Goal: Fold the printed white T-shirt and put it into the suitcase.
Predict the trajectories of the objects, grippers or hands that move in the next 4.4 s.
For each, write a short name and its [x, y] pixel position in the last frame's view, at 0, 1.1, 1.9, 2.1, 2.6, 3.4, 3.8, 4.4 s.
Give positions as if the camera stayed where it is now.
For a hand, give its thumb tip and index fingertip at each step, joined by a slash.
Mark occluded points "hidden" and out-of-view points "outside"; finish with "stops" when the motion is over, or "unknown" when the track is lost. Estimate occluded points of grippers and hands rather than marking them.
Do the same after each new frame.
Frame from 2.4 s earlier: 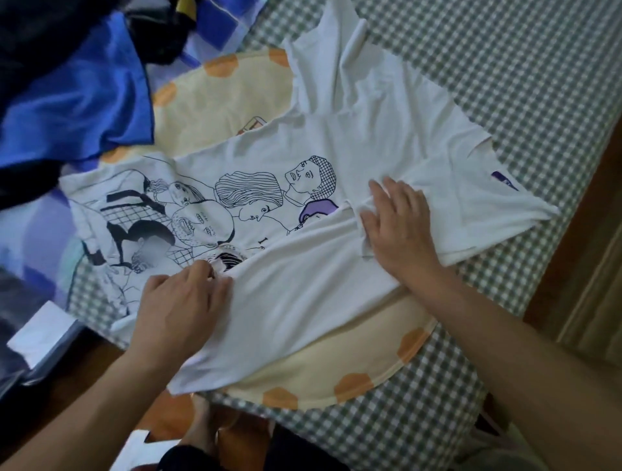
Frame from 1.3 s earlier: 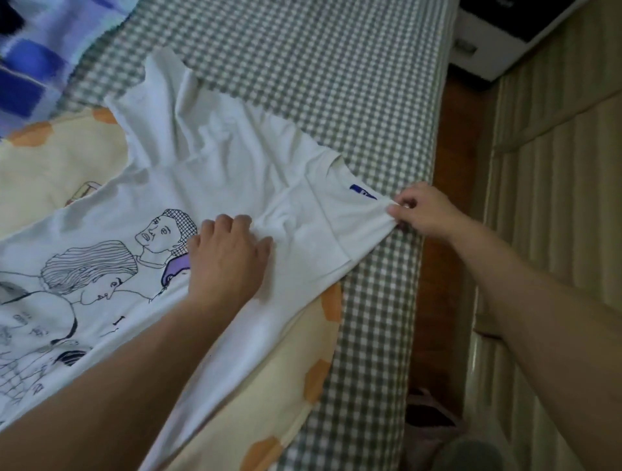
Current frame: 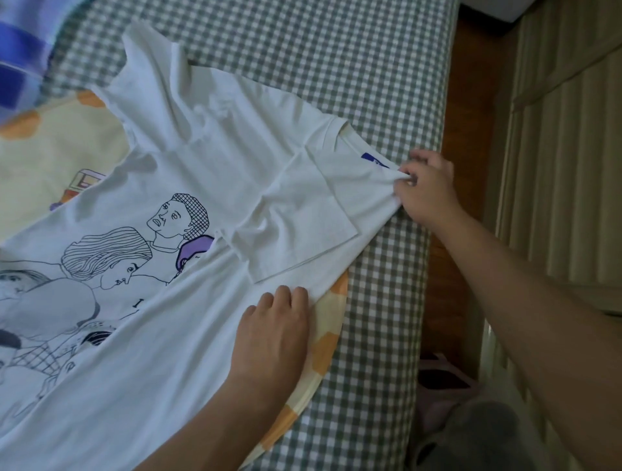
printed white T-shirt: [194, 253] [195, 258] [163, 277] [160, 280] [154, 285] [174, 303] [205, 314] [230, 287]
left hand: [292, 330]/[296, 321] [90, 332]/[67, 293] outside outside outside outside outside [161, 175]/[140, 172]
right hand: [403, 183]/[396, 173] [245, 184]/[254, 161] [129, 179]/[121, 148] [125, 179]/[117, 148] [128, 176]/[121, 138] [373, 243]/[375, 237] [382, 291]/[398, 293] [225, 107]/[236, 81]

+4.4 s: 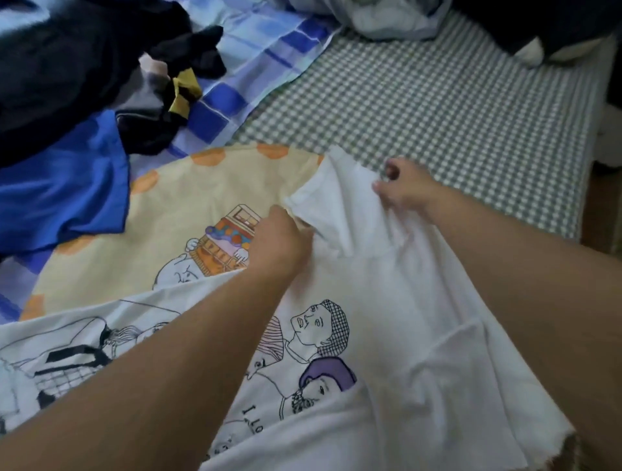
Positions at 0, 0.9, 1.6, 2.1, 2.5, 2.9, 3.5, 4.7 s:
printed white T-shirt: [326, 354] [314, 392] [238, 450] outside outside [329, 470] outside [259, 382]
left hand: [309, 228]/[288, 220] [102, 355]/[106, 285] outside outside outside outside outside outside
right hand: [372, 184]/[384, 165] [489, 353]/[485, 352] [594, 318]/[570, 298] [498, 462]/[502, 434] outside outside outside [293, 314]/[313, 312]

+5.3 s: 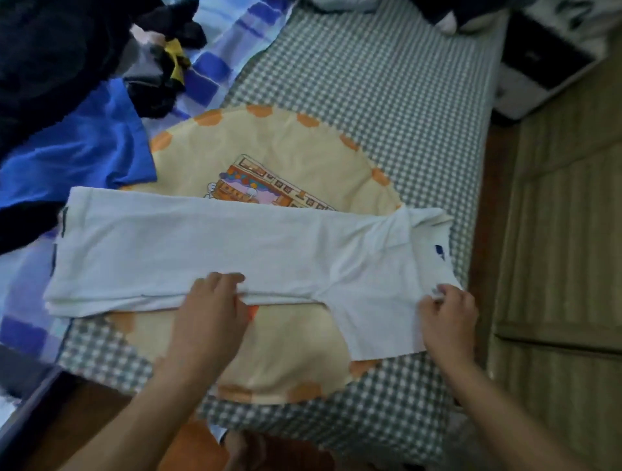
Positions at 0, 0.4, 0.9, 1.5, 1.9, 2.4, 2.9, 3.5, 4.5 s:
printed white T-shirt: [267, 253] [298, 255] [325, 254] [308, 255] [318, 258] [295, 244] [293, 249] [276, 254] [290, 258]
left hand: [236, 299]/[238, 278] [350, 319]/[328, 329] [440, 349]/[437, 346] [365, 400]/[366, 348] [361, 328]/[363, 331] [314, 264]/[309, 269] [309, 264]/[311, 275] [311, 240]/[309, 252] [393, 267]/[384, 234]
right hand: [426, 299]/[436, 291] [453, 245]/[456, 217] [430, 222]/[425, 219] [411, 372]/[386, 329] [413, 286]/[399, 290] [414, 262]/[414, 274] [413, 260]/[412, 270] [384, 221]/[382, 217] [435, 255]/[444, 253]

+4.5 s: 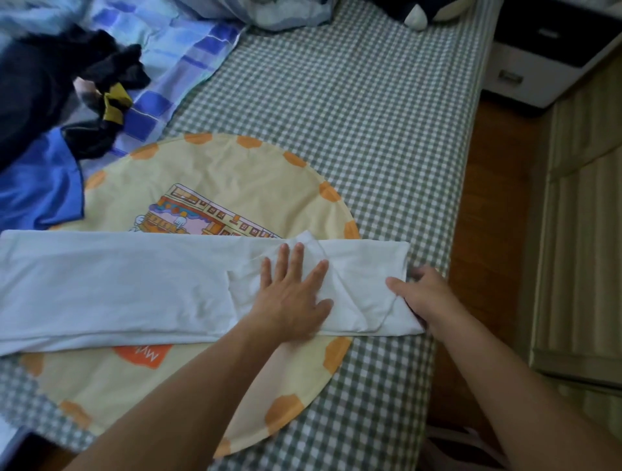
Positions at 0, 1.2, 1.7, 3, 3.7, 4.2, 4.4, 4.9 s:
printed white T-shirt: [209, 289] [141, 287] [141, 282] [193, 279] [229, 294] [137, 295] [136, 298] [167, 294]
left hand: [327, 295]/[322, 256] [228, 289]/[232, 261] [241, 276]/[242, 248] [185, 282]/[175, 262] [206, 317]/[216, 280] [111, 302]/[120, 271] [109, 298]/[106, 255] [138, 301]/[137, 268]
right hand: [387, 277]/[408, 272] [253, 270]/[256, 237] [248, 273]/[250, 245] [253, 301]/[274, 271] [305, 290]/[319, 279] [155, 294]/[167, 270] [173, 276]/[189, 248] [199, 289]/[244, 257]

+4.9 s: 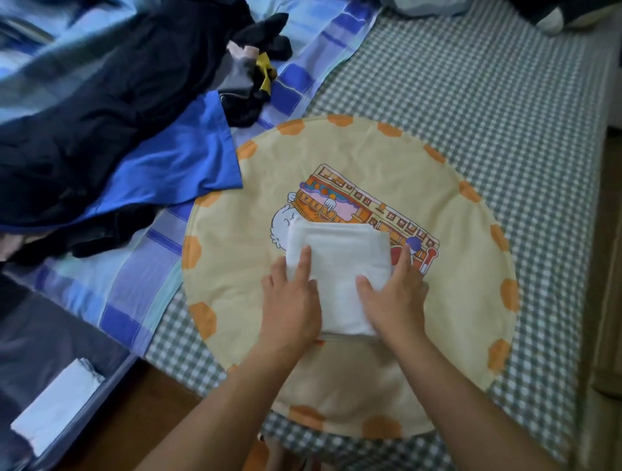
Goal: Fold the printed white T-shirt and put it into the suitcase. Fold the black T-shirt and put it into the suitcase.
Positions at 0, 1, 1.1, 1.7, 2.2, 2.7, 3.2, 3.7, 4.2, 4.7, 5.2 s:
printed white T-shirt: [338, 277] [270, 408] [180, 453] outside [37, 408] [45, 412] [36, 414] [36, 414] hidden hidden hidden
black T-shirt: [107, 117] [107, 117] [107, 117] [107, 117] [107, 117] [107, 117] [107, 117] [107, 117] [128, 122] outside [315, 184]
left hand: [306, 279]/[299, 246] [230, 406]/[231, 395] outside/[138, 458] outside [25, 439]/[18, 433] [57, 443]/[53, 429] outside/[13, 412] outside [71, 201]/[85, 189] unknown
right hand: [360, 275]/[401, 249] [305, 368]/[307, 365] [208, 422]/[227, 400] [23, 411]/[33, 398] [71, 400]/[71, 392] [96, 387]/[102, 382] [34, 409]/[47, 389] [6, 267]/outside [82, 191]/[55, 190] unknown

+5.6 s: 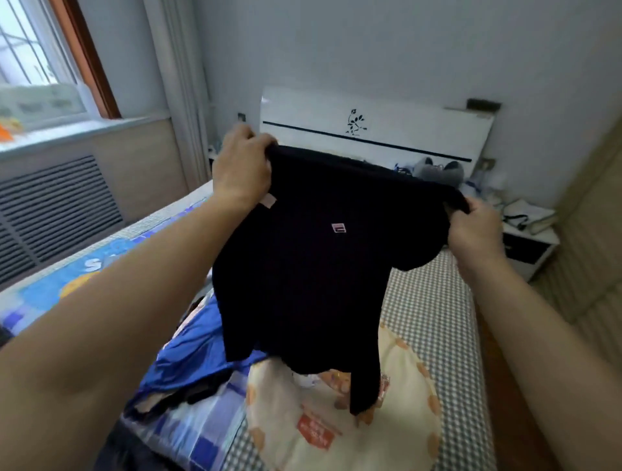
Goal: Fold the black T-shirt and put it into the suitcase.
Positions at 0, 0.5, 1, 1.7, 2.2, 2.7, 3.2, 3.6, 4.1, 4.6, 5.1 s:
black T-shirt: [316, 262] [356, 299] [376, 357] [294, 281] [329, 361] [332, 361] [333, 361] [331, 362] [346, 363] [338, 348] [376, 368]
left hand: [257, 154]/[269, 144] [353, 283]/[345, 268] [257, 383]/[266, 386] [200, 294]/[204, 283] [363, 414]/[363, 398] [378, 426]/[385, 411] [363, 430]/[372, 422] [369, 413]/[373, 422] [338, 371]/[334, 375] [367, 357]/[370, 354] [262, 346]/[263, 348]
right hand: [448, 206]/[432, 205] [411, 212]/[380, 214] [470, 249]/[445, 248] [460, 258]/[451, 259] [358, 427]/[354, 406] [379, 421]/[377, 396] [372, 426]/[376, 403] [377, 429]/[370, 412] [403, 366]/[394, 364] [401, 342]/[382, 334] [481, 362]/[461, 335]

